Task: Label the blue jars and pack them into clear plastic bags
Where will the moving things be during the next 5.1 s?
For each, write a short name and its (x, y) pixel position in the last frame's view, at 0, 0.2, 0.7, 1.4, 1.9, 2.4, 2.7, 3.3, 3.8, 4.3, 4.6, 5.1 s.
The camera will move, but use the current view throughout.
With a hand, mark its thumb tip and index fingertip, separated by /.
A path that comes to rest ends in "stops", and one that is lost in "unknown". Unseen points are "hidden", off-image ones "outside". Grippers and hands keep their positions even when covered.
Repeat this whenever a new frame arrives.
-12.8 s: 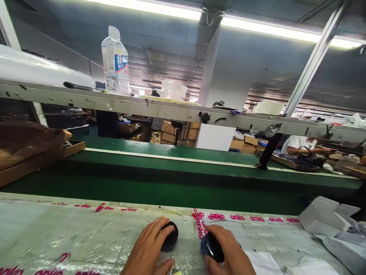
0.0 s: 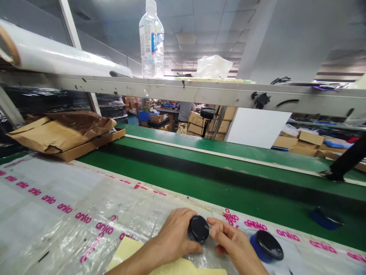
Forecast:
left hand: (202, 253)/(199, 221) (202, 242)/(199, 223) (199, 239)/(202, 223) (198, 238)/(204, 222) (197, 239)/(205, 222) (196, 237)/(204, 221) (196, 237)/(204, 220) (196, 236)/(203, 218) (196, 235)/(203, 217) (195, 235)/(203, 218) (196, 235)/(203, 217) (201, 229)/(204, 217)
right hand: (211, 227)/(213, 238) (210, 232)/(212, 246) (207, 233)/(210, 243) (206, 233)/(207, 241) (207, 233)/(207, 240) (207, 232)/(208, 240) stops

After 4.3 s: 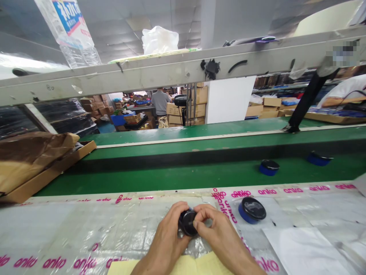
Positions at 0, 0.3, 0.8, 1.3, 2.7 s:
left hand: (188, 231)/(191, 211) (189, 230)/(191, 211) (190, 224)/(191, 211) (189, 226)/(189, 207) (186, 232)/(185, 202)
right hand: (198, 222)/(198, 229) (198, 222)/(198, 229) (198, 223)/(198, 230) (195, 218)/(194, 214) (208, 205)/(204, 206)

